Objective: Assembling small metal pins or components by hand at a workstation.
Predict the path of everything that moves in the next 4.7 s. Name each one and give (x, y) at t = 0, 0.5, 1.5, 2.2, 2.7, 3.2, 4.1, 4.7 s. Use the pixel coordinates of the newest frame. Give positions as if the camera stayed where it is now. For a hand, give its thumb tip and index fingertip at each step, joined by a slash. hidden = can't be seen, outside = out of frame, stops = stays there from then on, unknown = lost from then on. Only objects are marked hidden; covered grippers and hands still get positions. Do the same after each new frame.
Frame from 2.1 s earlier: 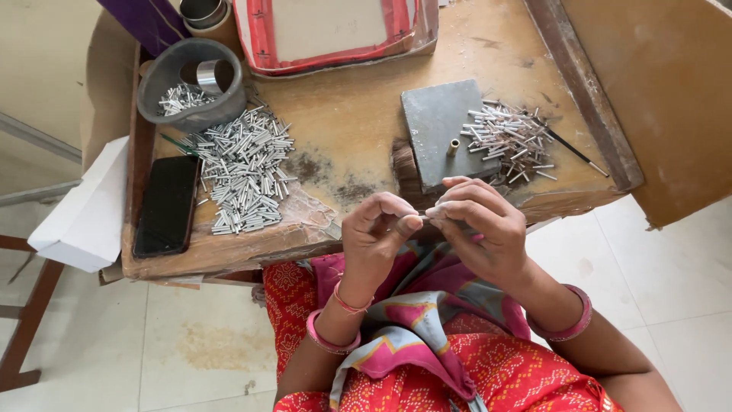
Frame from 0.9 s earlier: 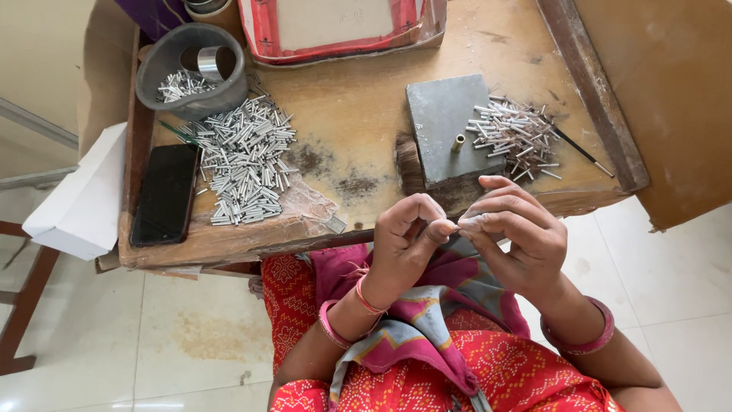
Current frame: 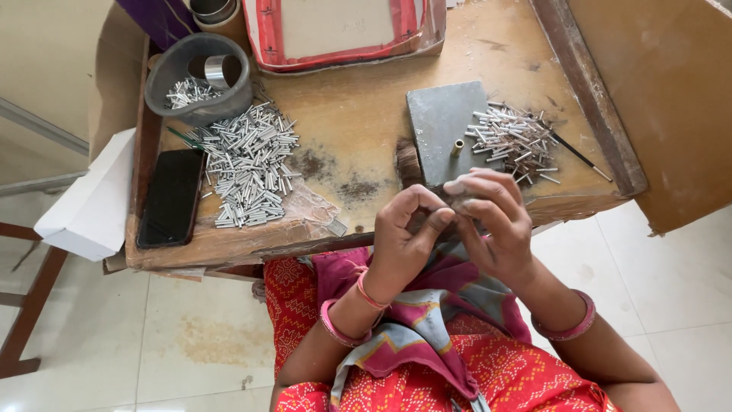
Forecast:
tuft of brown bristles: hidden hidden hidden (434, 192) (440, 205) (434, 217) (443, 214) (468, 214)
left hand: (450, 213)/(442, 216) (412, 161)/(407, 155) (394, 168)/(395, 161) (416, 198)/(420, 174) (430, 201)/(425, 200) (430, 213)/(430, 215) (415, 194)/(419, 190) (460, 225)/(465, 207)
right hand: (450, 211)/(460, 206) (506, 146)/(522, 144) (412, 178)/(411, 165) (445, 187)/(443, 183) (444, 246)/(441, 246) (441, 222)/(448, 213) (450, 214)/(452, 209) (484, 212)/(475, 211)

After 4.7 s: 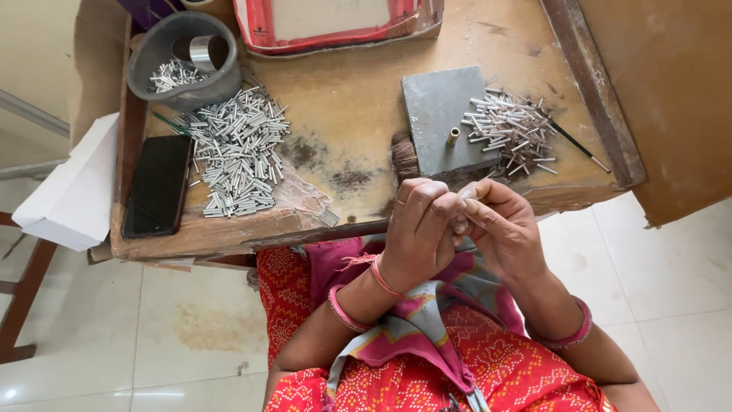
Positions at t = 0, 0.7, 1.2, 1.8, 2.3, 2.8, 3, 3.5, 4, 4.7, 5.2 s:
small silver ferrule: hidden (472, 214) (473, 217) (472, 209) (476, 214) (477, 220) (479, 222) (476, 225) (479, 226) (481, 230) (468, 217)
tuft of brown bristles: (462, 203) (484, 216) (481, 218) (487, 208) hidden hidden hidden hidden hidden hidden hidden
left hand: (453, 214)/(459, 195) (465, 220)/(458, 213) (469, 221)/(459, 217) (463, 216)/(452, 209) (467, 216)/(460, 214) (471, 226)/(463, 221) (470, 226)/(465, 226) (472, 228)/(464, 227) (472, 224)/(466, 231) (476, 233)/(467, 234) (462, 211)/(455, 217)
right hand: (478, 200)/(470, 199) (497, 222)/(496, 211) (487, 221)/(493, 210) (479, 221)/(493, 182) (483, 214)/(487, 202) (479, 221)/(494, 214) (480, 223)/(495, 214) (480, 227)/(492, 218) (485, 226)/(495, 218) (490, 228)/(497, 221) (470, 222)/(472, 207)

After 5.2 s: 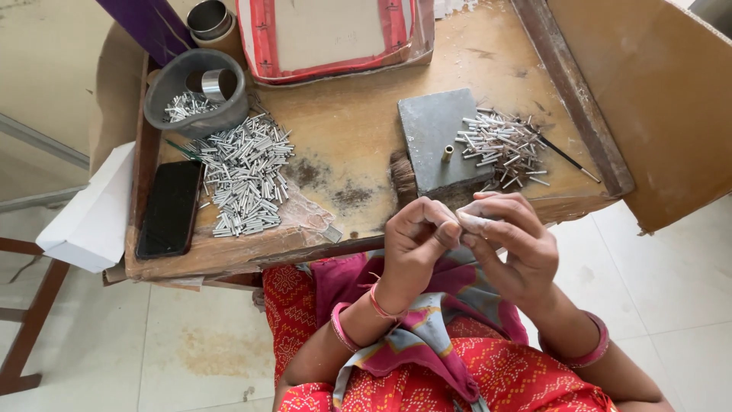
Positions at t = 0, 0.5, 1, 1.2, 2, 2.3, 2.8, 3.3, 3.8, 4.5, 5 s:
small silver ferrule: (462, 231) (470, 173) (481, 144) hidden hidden hidden hidden hidden hidden hidden hidden
tuft of brown bristles: hidden hidden hidden hidden hidden (391, 173) (429, 193) (436, 210) (444, 222) (401, 188) (419, 217)
left hand: (456, 225)/(450, 232) (419, 167)/(413, 172) (401, 141)/(397, 143) (390, 125)/(399, 126) (384, 181)/(389, 167) (393, 182)/(391, 174) (425, 216)/(426, 184) (430, 206)/(427, 208) (437, 218)/(434, 216) (372, 195)/(363, 196) (416, 214)/(421, 215)
right hand: (464, 235)/(464, 222) (483, 171)/(484, 169) (495, 150)/(497, 146) (458, 169)/(457, 165) (403, 179)/(404, 175) (403, 183)/(403, 173) (434, 199)/(429, 201) (436, 221)/(441, 196) (449, 222)/(455, 215) (413, 211)/(410, 201) (422, 226)/(425, 210)

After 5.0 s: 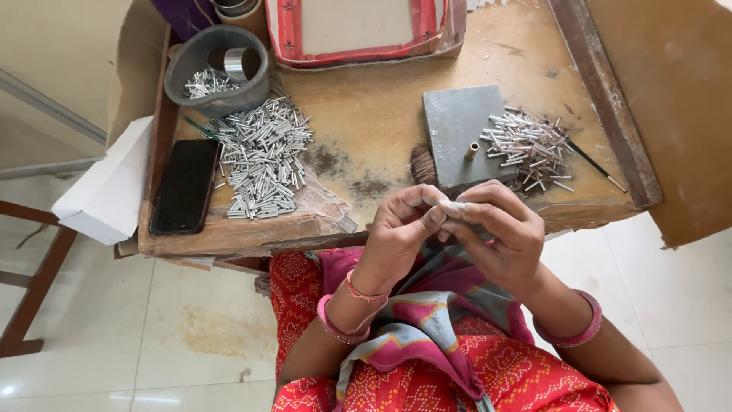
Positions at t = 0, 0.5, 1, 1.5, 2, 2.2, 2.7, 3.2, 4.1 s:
small brass tube: (471, 151) (471, 151) (468, 161) (467, 163) (467, 164) (467, 162) (469, 164) stops
tuft of brown bristles: (444, 212) (480, 187) (482, 172) (473, 161) (472, 160) (472, 160) (487, 174) (478, 196) (487, 217)
left hand: (440, 208)/(445, 211) (475, 160)/(465, 131) (475, 170)/(463, 163) (473, 172)/(466, 162) (470, 172)/(465, 164) (470, 174)/(464, 164) (488, 186)/(480, 164) (469, 198)/(462, 200) (307, 179)/(310, 170)
right hand: (447, 221)/(453, 205) (491, 189)/(488, 187) (491, 165)/(490, 163) (480, 161)/(475, 151) (484, 178)/(474, 149) (480, 163)/(476, 142) (501, 164)/(500, 165) (537, 199)/(523, 218) (491, 217)/(498, 208)

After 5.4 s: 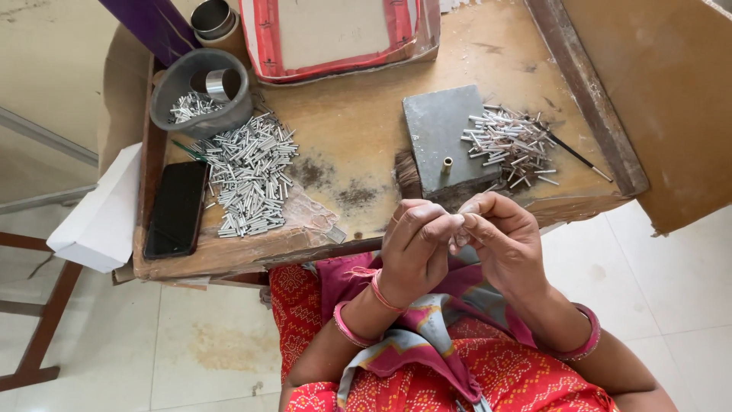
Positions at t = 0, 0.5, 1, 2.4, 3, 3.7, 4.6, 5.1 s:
small silver ferrule: hidden hidden (464, 227) (475, 234) (478, 237) (465, 181) hidden hidden
left hand: (448, 226)/(456, 217) (454, 237)/(456, 229) (460, 233)/(450, 228) (463, 233)/(461, 234) (470, 242)/(464, 244) (455, 201)/(430, 172) (383, 137)/(406, 118) (373, 138)/(402, 119)
right hand: (475, 217)/(469, 215) (476, 241)/(468, 228) (483, 231)/(483, 225) (485, 235)/(492, 224) (485, 237)/(491, 226) (476, 180)/(482, 176) (417, 202)/(411, 189) (437, 174)/(432, 150)

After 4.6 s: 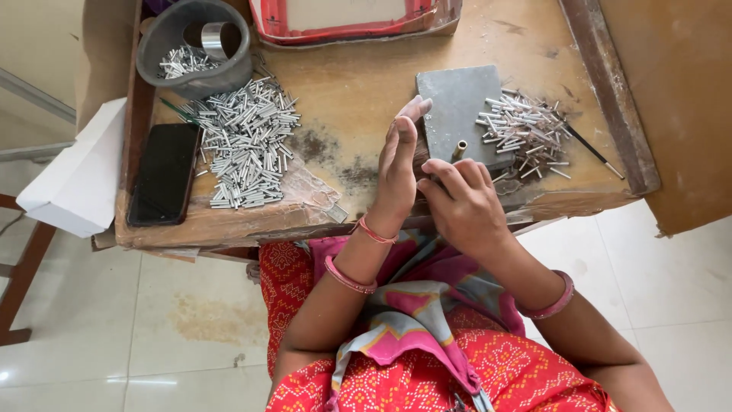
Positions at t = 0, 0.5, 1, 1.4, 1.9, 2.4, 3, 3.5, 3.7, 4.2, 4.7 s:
tuft of brown bristles: hidden hidden hidden hidden (411, 166) (455, 202) (448, 215) (458, 217) (454, 217) (464, 206) hidden
left hand: (398, 122)/(422, 103) (386, 122)/(417, 104) (384, 107)/(417, 97) (401, 142)/(402, 139) (411, 167)/(410, 159) (444, 207)/(451, 190) (447, 211)/(444, 216) (287, 163)/(292, 150) (301, 153)/(300, 148) (450, 201)/(464, 194) (476, 219)/(487, 210)
right hand: (427, 195)/(422, 181) (453, 167)/(451, 141) (433, 164)/(430, 153) (418, 168)/(418, 156) (421, 167)/(421, 159) (459, 202)/(451, 200) (456, 219)/(460, 210) (463, 218)/(469, 209) (460, 218)/(466, 209) (474, 208)/(472, 203) (495, 213)/(486, 212)

